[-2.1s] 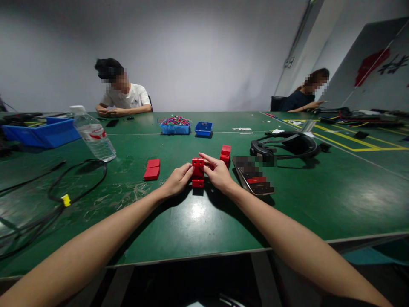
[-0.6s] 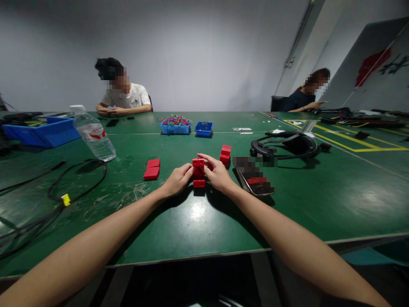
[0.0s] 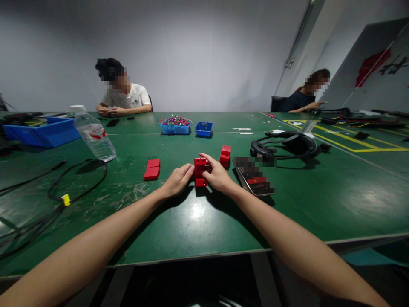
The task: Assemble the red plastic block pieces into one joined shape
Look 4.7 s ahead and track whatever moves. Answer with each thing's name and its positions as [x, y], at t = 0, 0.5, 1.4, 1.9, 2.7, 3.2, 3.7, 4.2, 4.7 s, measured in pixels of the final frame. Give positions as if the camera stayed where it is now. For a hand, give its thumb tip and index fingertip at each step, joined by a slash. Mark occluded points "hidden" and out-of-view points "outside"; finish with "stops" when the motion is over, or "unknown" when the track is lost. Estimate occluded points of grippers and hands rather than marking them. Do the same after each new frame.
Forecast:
red stepped plastic block with holes: [201, 172] [198, 173] [198, 173] [197, 174] [192, 168] [188, 165] [195, 172] stops
flat red plastic piece: [151, 173] [151, 173] hidden hidden [207, 170] [207, 169] [205, 160] stops
left hand: [195, 168]/[197, 174] [184, 162]/[183, 160] [185, 175]/[189, 168] [196, 177]/[198, 158] [197, 183]/[192, 157] [193, 180]/[187, 154] [198, 188]/[196, 157] stops
right hand: [201, 172]/[197, 154] [198, 174]/[197, 159] [198, 174]/[196, 158] [197, 174]/[197, 159] [202, 173]/[201, 161] [203, 173]/[204, 155] [200, 163]/[210, 148] [209, 153]/[210, 149] [207, 153]/[206, 155]

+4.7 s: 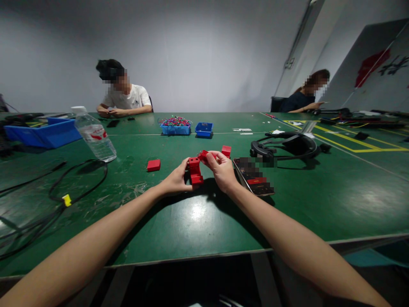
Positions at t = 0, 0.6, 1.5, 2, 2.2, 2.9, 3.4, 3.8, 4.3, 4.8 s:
flat red plastic piece: [205, 157] [206, 158] [210, 154] [207, 156] [207, 155] [208, 162] [210, 165] [205, 160] [206, 159] [209, 160]
right hand: [208, 154]/[206, 155] [200, 160]/[204, 154] [209, 153]/[212, 149] [209, 151]/[209, 153] [211, 149]/[208, 154] [211, 150]/[212, 158] [215, 148]/[209, 165] [208, 152]/[207, 158] [207, 155]/[208, 157] [211, 153]/[210, 157]

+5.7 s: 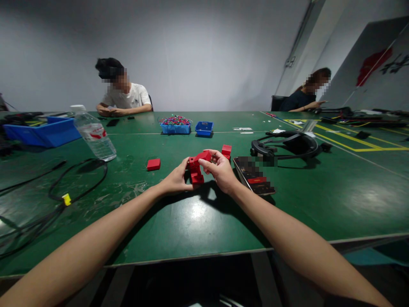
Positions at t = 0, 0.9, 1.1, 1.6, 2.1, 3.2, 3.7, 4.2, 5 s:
flat red plastic piece: [203, 158] [208, 158] [207, 157] [197, 166] [197, 165] [199, 164] [198, 165] [202, 161] [199, 164]
right hand: [200, 161]/[205, 152] [206, 153]/[210, 153] [200, 161]/[204, 151] [192, 174]/[193, 154] [193, 173]/[192, 155] [195, 172]/[192, 156] [194, 173]/[191, 158] [198, 165]/[195, 151] [196, 170]/[193, 155]

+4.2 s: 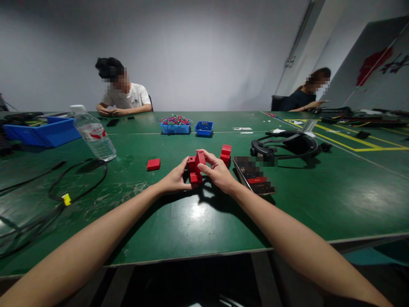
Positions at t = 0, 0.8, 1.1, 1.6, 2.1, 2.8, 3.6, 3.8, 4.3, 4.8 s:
right hand: [197, 165]/[195, 151] [195, 170]/[192, 155] [195, 169]/[192, 155] [195, 170]/[192, 154] [194, 173]/[192, 156] stops

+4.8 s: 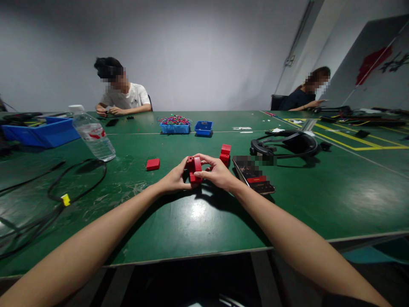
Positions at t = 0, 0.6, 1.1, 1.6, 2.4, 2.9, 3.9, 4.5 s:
flat red plastic piece: [153, 164] [153, 164] [153, 164] [153, 164] [169, 162] [202, 173] hidden [205, 163]
left hand: [196, 186]/[195, 156] [195, 186]/[194, 154] [195, 187]/[196, 154] [196, 189]/[196, 156] [177, 160]/[171, 152] [187, 157]/[193, 156] [197, 186]/[196, 158] [194, 184]/[193, 153]
right hand: [194, 175]/[191, 158] [195, 164]/[197, 154] [193, 170]/[196, 156] [191, 189]/[194, 157] stops

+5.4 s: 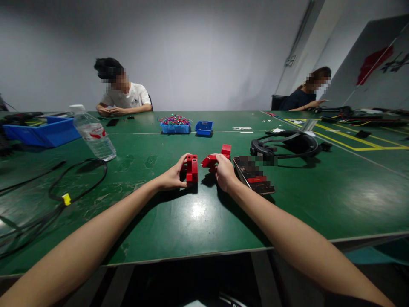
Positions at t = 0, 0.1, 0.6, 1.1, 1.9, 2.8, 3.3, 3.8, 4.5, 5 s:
flat red plastic piece: [208, 161] [209, 161] [208, 165] [208, 159] [206, 159] [208, 159] [208, 156] [207, 156] [207, 157] [208, 152]
right hand: [214, 154]/[212, 156] [214, 154]/[212, 157] [210, 149]/[211, 161] [203, 160]/[209, 153] [207, 149]/[204, 157] [210, 151]/[208, 156] [209, 155]/[211, 152] [202, 158]/[212, 151] [204, 163]/[210, 149] [204, 159]/[211, 146]

